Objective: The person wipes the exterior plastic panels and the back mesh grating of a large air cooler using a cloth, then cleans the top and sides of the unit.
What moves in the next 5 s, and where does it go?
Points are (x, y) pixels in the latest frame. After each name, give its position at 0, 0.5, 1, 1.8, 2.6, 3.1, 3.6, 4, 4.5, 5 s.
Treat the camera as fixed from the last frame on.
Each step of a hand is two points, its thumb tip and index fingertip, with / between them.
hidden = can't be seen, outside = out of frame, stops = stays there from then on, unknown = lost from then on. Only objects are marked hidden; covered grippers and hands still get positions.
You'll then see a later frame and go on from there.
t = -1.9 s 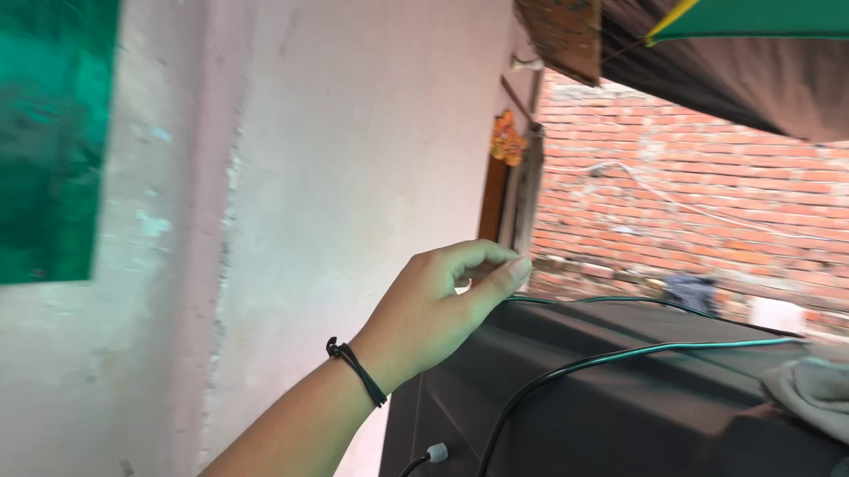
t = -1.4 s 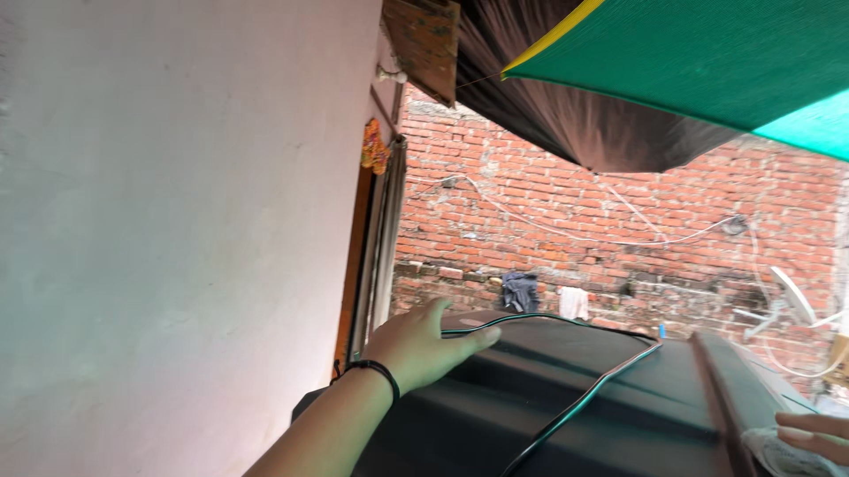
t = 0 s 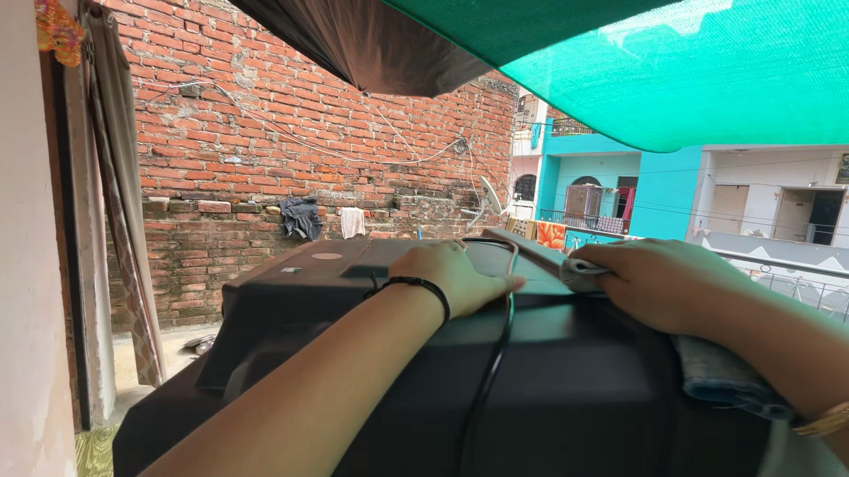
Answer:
black power cord with plug: (488, 241) (461, 246) (65, 280) (51, 360) (181, 398) (187, 403) (195, 402) (192, 402) (198, 400) (194, 407)
blue, white and red cloth: (696, 351) (726, 353) (590, 302) (376, 396) (227, 424) (52, 468) outside outside outside outside
left hand: (512, 276)/(451, 253) (431, 282)/(421, 274) (81, 295)/(83, 305) (100, 378)/(123, 387) (239, 387)/(229, 406) (236, 383)/(233, 416) (241, 384)/(244, 407) (243, 386)/(241, 407) (248, 387)/(249, 405) (245, 391)/(252, 408)
right hand: (601, 275)/(576, 254) (569, 272)/(566, 263) (581, 300)/(551, 283) (394, 338)/(401, 317) (271, 405)/(274, 391) (223, 440)/(210, 396) (248, 433)/(231, 389) (390, 360)/(380, 328) (254, 448)/(228, 420) (252, 446)/(227, 417)

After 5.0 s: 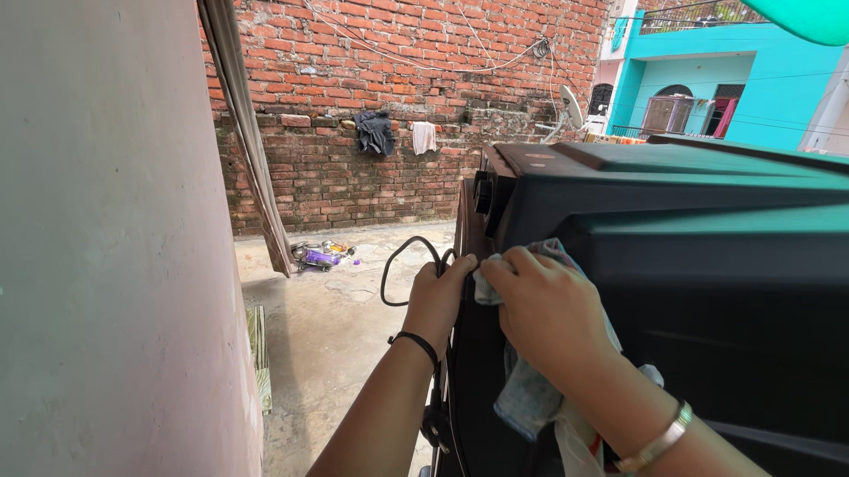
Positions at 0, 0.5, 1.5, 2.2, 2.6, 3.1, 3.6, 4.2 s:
black power cord with plug: (439, 265) (439, 262) (446, 266) (451, 267) (450, 266) (442, 266) (422, 284) (410, 294)
blue, white and red cloth: (544, 344) (524, 333) (509, 308) (544, 313) (776, 303) (649, 290) outside outside
left hand: (470, 257)/(466, 275) (468, 251)/(467, 268) (470, 256)/(474, 274) (477, 257)/(475, 281) (478, 256)/(471, 287) (471, 256)/(465, 288) (471, 271)/(432, 302) (462, 278)/(420, 304)
right hand: (511, 296)/(490, 270) (487, 296)/(475, 263) (501, 298)/(488, 263) (533, 293)/(514, 261) (839, 215)/(833, 183) (636, 251)/(622, 210) outside (756, 423)/(749, 378)

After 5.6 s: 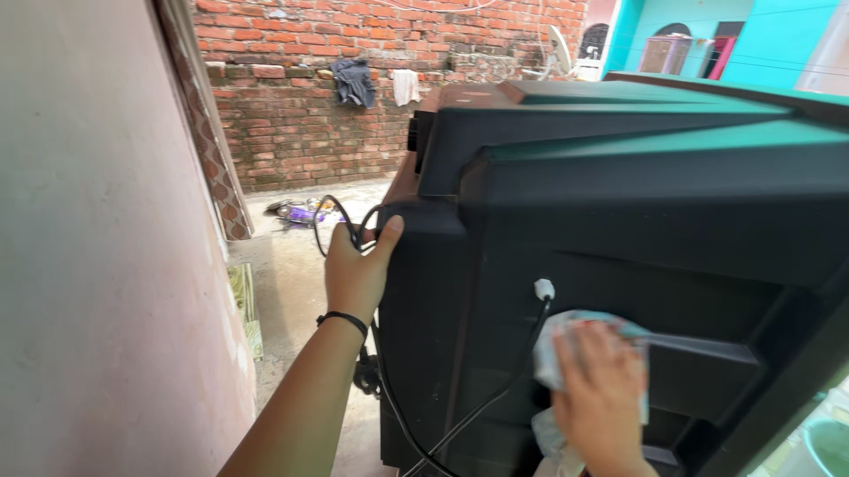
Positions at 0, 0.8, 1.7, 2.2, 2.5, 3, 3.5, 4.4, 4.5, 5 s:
black power cord with plug: (357, 238) (333, 301) (365, 353) (363, 353) (356, 353) (353, 345) (363, 349) (358, 349) (361, 353) (369, 362)
blue, white and red cloth: (570, 371) (431, 383) (461, 382) (448, 403) (423, 428) (419, 391) (398, 320) (411, 367) (410, 353) (419, 326)
left hand: (398, 224)/(369, 244) (373, 296)/(352, 292) (392, 351)/(384, 361) (388, 352)/(382, 359) (382, 348)/(375, 356) (376, 341)/(371, 357) (381, 350)/(372, 368) (370, 348)/(385, 355) (373, 349)/(386, 360) (386, 358)/(391, 376)
right hand: (561, 381)/(561, 335) (421, 391)/(384, 369) (458, 375)/(431, 350) (441, 391)/(404, 376) (420, 424)/(386, 401) (400, 386)/(372, 367) (428, 296)/(426, 249) (401, 372)/(409, 334) (401, 353)/(407, 315) (411, 320)/(429, 278)

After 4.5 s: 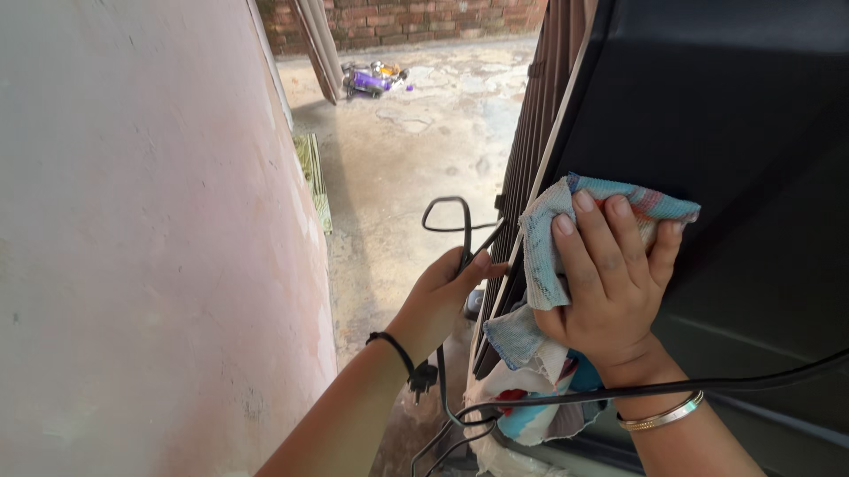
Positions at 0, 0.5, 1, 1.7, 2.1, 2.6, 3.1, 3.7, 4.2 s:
black power cord with plug: (466, 258) (472, 270) (450, 254) (449, 242) (465, 254) (458, 292) (444, 249) (455, 251) (473, 262)
blue, white and red cloth: (557, 272) (592, 236) (501, 337) (474, 392) (548, 268) (578, 206) (477, 354) (477, 406) (568, 269)
left hand: (485, 256)/(496, 270) (497, 268)/(498, 289) (465, 246)/(479, 267) (470, 242)/(484, 257) (480, 257)/(492, 270) (485, 273)/(495, 269) (463, 248)/(472, 260) (479, 253)/(490, 263) (497, 274)/(508, 277)
right hand: (541, 269)/(559, 216) (577, 225)/(625, 157) (464, 361)/(496, 310) (480, 404)/(462, 373) (544, 268)/(561, 211) (586, 180)/(626, 107) (475, 362)/(475, 317) (485, 405)/(459, 379) (588, 253)/(602, 197)

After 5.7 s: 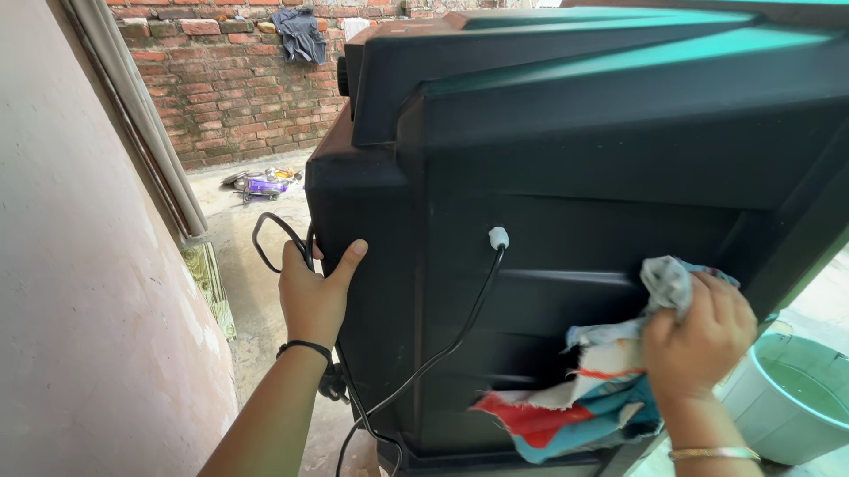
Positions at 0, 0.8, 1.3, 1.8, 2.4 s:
blue, white and red cloth: (617, 364) (554, 374) (477, 393) (407, 400) (401, 441)
right hand: (656, 292)/(669, 275) (575, 349)/(574, 313) (485, 387)/(485, 348) (427, 381)/(425, 346) (419, 417)/(411, 386)

